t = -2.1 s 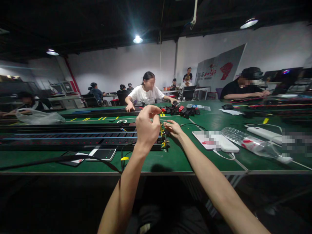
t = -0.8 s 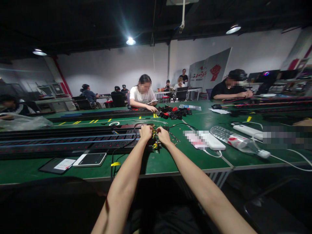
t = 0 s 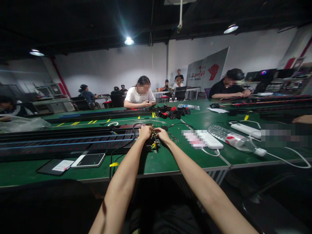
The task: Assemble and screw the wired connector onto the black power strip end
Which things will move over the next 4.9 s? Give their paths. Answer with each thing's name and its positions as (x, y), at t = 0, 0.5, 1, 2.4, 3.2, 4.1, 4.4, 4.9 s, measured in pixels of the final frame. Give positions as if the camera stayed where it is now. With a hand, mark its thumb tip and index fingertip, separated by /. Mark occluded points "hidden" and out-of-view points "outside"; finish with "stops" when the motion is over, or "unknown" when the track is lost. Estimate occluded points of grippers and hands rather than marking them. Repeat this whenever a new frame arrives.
right hand: (158, 135)/(154, 130) (156, 135)/(155, 129) (155, 133)/(156, 131) (156, 132)/(155, 132) (155, 133)/(156, 130) (170, 129)/(167, 130) (165, 132)/(160, 134) (179, 134)/(175, 134)

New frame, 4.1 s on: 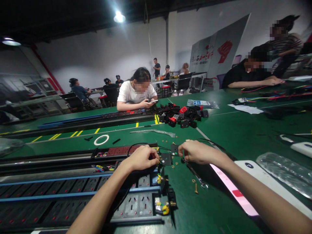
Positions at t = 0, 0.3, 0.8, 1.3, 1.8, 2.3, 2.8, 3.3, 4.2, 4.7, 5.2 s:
black end plate: (175, 149) (175, 149) (175, 149) (176, 149) (183, 150) hidden hidden hidden hidden (184, 149) (184, 149)
brass screw: hidden hidden hidden hidden hidden hidden hidden hidden (175, 159) (167, 162) (163, 162)
right hand: (189, 158)/(182, 158) (181, 165)/(172, 167) (207, 173)/(201, 174) (185, 149)/(178, 146) (185, 149)/(183, 149) (181, 153)/(169, 149) (180, 152)/(179, 157) (182, 149)/(180, 152) (176, 154)/(176, 157) (167, 163)/(167, 163) (163, 162)/(163, 162)

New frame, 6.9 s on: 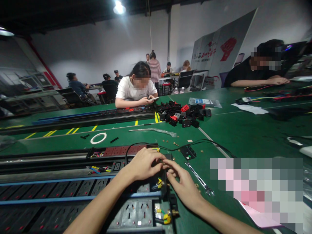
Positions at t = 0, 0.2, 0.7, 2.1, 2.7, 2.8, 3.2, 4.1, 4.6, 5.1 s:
black end plate: (168, 157) (168, 157) (168, 157) (168, 166) (167, 161) (167, 162) (166, 163) stops
left hand: (163, 165)/(165, 162) (161, 164)/(162, 164) (161, 163)/(159, 163) (159, 166)/(161, 164) (159, 164)/(161, 163) (158, 164)/(161, 164) (157, 164)/(158, 166) (158, 164)/(158, 161) (155, 162)/(161, 150) (151, 165)/(160, 152)
right hand: (167, 171)/(162, 162) (173, 174)/(163, 166) (183, 167)/(171, 163) (169, 168)/(166, 165) (172, 166)/(169, 165) (172, 167)/(169, 166) (171, 170)/(169, 168) (169, 170)/(169, 167) stops

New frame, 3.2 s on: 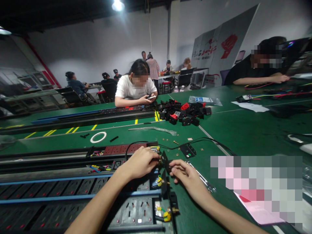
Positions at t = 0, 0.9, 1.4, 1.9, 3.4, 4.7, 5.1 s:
left hand: (157, 162)/(157, 165) (158, 162)/(158, 159) (155, 160)/(161, 148) (151, 163)/(160, 150) (158, 162)/(161, 160) (161, 169)/(165, 153) (162, 170)/(165, 155)
right hand: (171, 168)/(169, 166) (169, 168)/(168, 165) (168, 167)/(167, 163) (167, 167)/(167, 164) (167, 168)/(166, 164) (179, 171)/(176, 173) (178, 171)/(175, 174)

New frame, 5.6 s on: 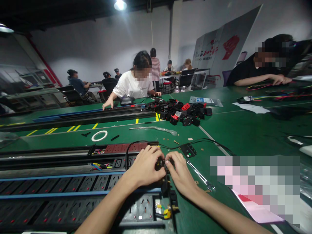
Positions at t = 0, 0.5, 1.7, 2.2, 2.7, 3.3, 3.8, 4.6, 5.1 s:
small brass nut: hidden hidden hidden hidden (181, 168) (179, 169) (165, 161) stops
left hand: (164, 168)/(164, 161) (161, 169)/(166, 158) (161, 171)/(168, 157) (161, 169)/(166, 156) stops
right hand: (169, 160)/(166, 162) (167, 161)/(165, 163) (167, 164)/(166, 163) (174, 158)/(170, 154) (188, 169)/(180, 167) (183, 169)/(179, 171) (166, 162)/(163, 162) stops

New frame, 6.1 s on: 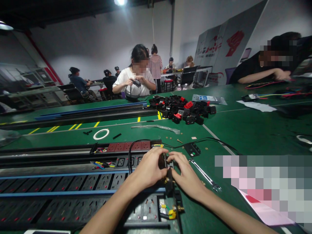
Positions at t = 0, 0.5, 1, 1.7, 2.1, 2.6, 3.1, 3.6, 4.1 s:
right hand: (173, 168)/(168, 161) (172, 166)/(169, 157) (173, 168)/(168, 163) (172, 168)/(167, 163) (173, 169)/(167, 162) (170, 162)/(168, 164) stops

